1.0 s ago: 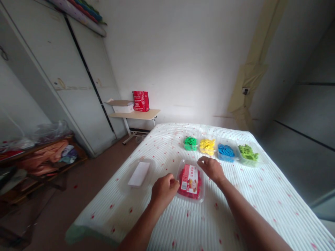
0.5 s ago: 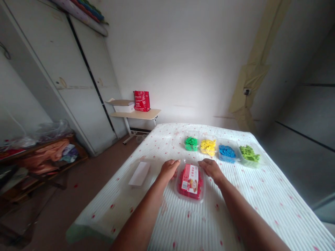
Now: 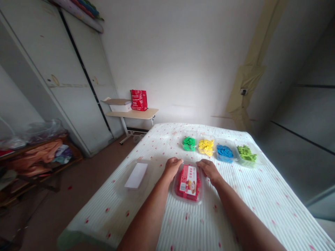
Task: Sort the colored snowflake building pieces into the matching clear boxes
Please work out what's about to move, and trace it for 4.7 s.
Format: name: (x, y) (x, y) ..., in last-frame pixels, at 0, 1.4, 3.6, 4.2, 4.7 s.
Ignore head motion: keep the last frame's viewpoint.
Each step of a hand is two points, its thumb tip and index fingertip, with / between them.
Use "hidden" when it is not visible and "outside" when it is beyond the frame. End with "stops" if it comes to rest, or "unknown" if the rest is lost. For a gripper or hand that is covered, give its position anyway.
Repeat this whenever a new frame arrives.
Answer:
clear box of red pieces: (188, 186) (188, 188) (292, 231) stops
clear box of green pieces: (189, 144) (189, 144) (189, 144) (188, 144) (187, 152)
clear lid with label: (188, 180) (189, 182) (299, 226) stops
left hand: (182, 160)/(178, 165) (178, 175)/(177, 173) (194, 196)/(197, 194) (145, 187)/(134, 172) (142, 184)/(136, 170)
right hand: (196, 163)/(200, 167) (203, 179)/(203, 181) unknown

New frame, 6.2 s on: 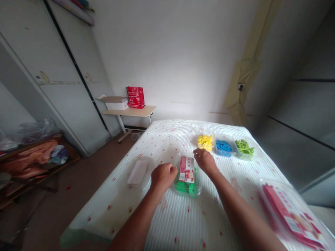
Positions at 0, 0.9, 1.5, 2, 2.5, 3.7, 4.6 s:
clear box of green pieces: (187, 182) (187, 180) (187, 181) (187, 181) (186, 181) (237, 195) (246, 199)
clear lid with label: (187, 170) (187, 172) (187, 173) (187, 173) (187, 173) (239, 187) (249, 193)
left hand: (173, 168)/(171, 175) (179, 160)/(178, 161) (179, 160)/(178, 161) (179, 160)/(178, 160) (180, 161)/(179, 163) (226, 175)/(225, 170) (218, 161)/(218, 156)
right hand: (197, 154)/(193, 153) (195, 157)/(195, 160) (195, 157)/(197, 159) (195, 157)/(196, 159) (196, 156)/(196, 157) (246, 170)/(242, 167) (261, 154)/(259, 148)

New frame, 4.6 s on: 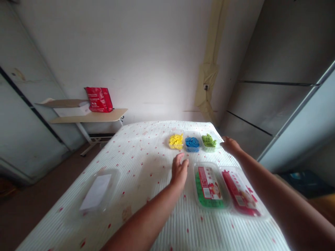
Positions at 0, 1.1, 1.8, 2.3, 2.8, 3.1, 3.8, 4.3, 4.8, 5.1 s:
clear box of green pieces: (209, 189) (209, 189) (209, 189) (202, 172) (217, 155) (215, 156) (210, 159) stops
clear box of yellow pieces: (176, 142) (144, 145) (136, 146) (136, 146) (136, 147) (136, 147) (136, 147) (136, 148) (133, 157) (140, 173)
clear box of blue pieces: (192, 144) (160, 149) (152, 150) (152, 150) (152, 150) (152, 150) (152, 150) (150, 151) (152, 144) (151, 143)
clear box of lime pieces: (209, 142) (176, 146) (169, 148) (169, 148) (169, 148) (169, 148) (169, 148) (170, 147) (171, 140) (170, 139)
clear lid with label: (210, 183) (210, 183) (211, 183) (203, 167) (218, 149) hidden hidden (219, 153) stops
left hand: (186, 159)/(185, 155) (150, 156)/(153, 155) (136, 159)/(145, 152) (141, 158)/(148, 153) (139, 158)/(143, 154) (135, 160)/(140, 156) (114, 164)/(120, 160) (134, 157)/(137, 154) (131, 166)/(134, 167) (136, 190)/(140, 192)
right hand: (221, 145)/(220, 140) (185, 151)/(185, 145) (212, 161)/(208, 159) (207, 155)/(204, 154) (221, 142)/(216, 140) unknown

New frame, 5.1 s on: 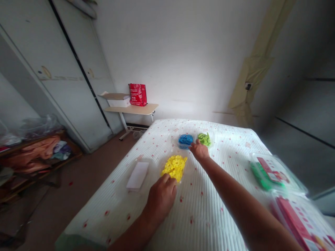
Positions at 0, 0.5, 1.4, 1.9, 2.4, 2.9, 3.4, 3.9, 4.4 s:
clear box of yellow pieces: (174, 168) (182, 187) (185, 186) stops
clear box of blue pieces: (185, 141) (175, 145) stops
clear box of lime pieces: (204, 140) (193, 140) stops
clear lid with label: (138, 176) (138, 176) (141, 172) (140, 175) (143, 175) (142, 176) (115, 166) (154, 162) (184, 176)
left hand: (172, 185)/(175, 187) (181, 213)/(187, 213) (147, 186)/(143, 168) (140, 180)/(139, 168) (147, 185)/(139, 168) (134, 174)/(133, 163) (110, 168)/(117, 162) (130, 164)/(155, 159) (172, 167)/(176, 165)
right hand: (190, 147)/(191, 147) (180, 151)/(180, 150) (205, 168)/(201, 168) (207, 166)/(204, 167) (206, 168)/(203, 169) (205, 169)/(202, 171) (205, 169)/(202, 171) (206, 153)/(203, 148) (200, 156)/(196, 155)

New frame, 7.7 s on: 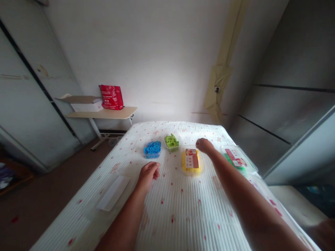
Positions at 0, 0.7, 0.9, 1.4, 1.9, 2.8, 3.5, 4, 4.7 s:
clear box of yellow pieces: (192, 162) (211, 141) (216, 140) (224, 142) stops
clear box of blue pieces: (152, 149) (152, 149) (152, 149) (152, 149) (152, 149) (154, 165) (165, 180) stops
clear lid with label: (192, 158) (211, 138) (217, 137) (224, 139) stops
clear lid with label: (113, 193) (113, 193) (113, 193) (113, 193) (113, 193) (113, 193) (119, 187) (115, 182) (150, 168)
left hand: (160, 164)/(159, 166) (160, 164)/(160, 168) (160, 165)/(160, 168) (160, 164)/(160, 168) (159, 164)/(160, 164) (158, 182)/(160, 181) (125, 197)/(114, 180) (119, 188)/(112, 173) (131, 168)/(156, 162)
right hand: (198, 147)/(196, 146) (216, 130)/(216, 130) (221, 129)/(220, 130) (226, 132)/(225, 132) (222, 126)/(222, 124) (193, 141)/(191, 141) (193, 152)/(191, 151) (193, 152)/(190, 152) (170, 150)/(166, 143)

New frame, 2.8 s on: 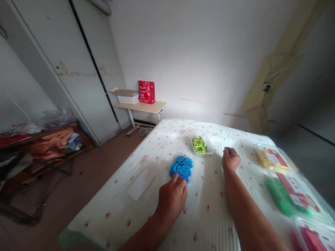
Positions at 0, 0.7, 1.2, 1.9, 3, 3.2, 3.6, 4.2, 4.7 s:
clear box of blue pieces: (181, 168) (192, 188) stops
clear lid with label: (141, 183) (147, 179) (144, 174) (183, 179) (190, 182) stops
left hand: (183, 187)/(185, 186) (151, 190)/(143, 171) (147, 181)/(142, 164) (164, 173)/(189, 171) (182, 166)/(181, 166) (188, 160)/(185, 163) (192, 161)/(189, 163) (189, 160)/(187, 164) (179, 182)/(181, 173)
right hand: (227, 150)/(224, 149) (226, 163)/(223, 161) (225, 163)/(221, 161) (207, 162)/(202, 151) (205, 165)/(208, 173) (206, 164)/(211, 173) (206, 165)/(211, 172) (207, 163)/(211, 173) (204, 180)/(206, 176)

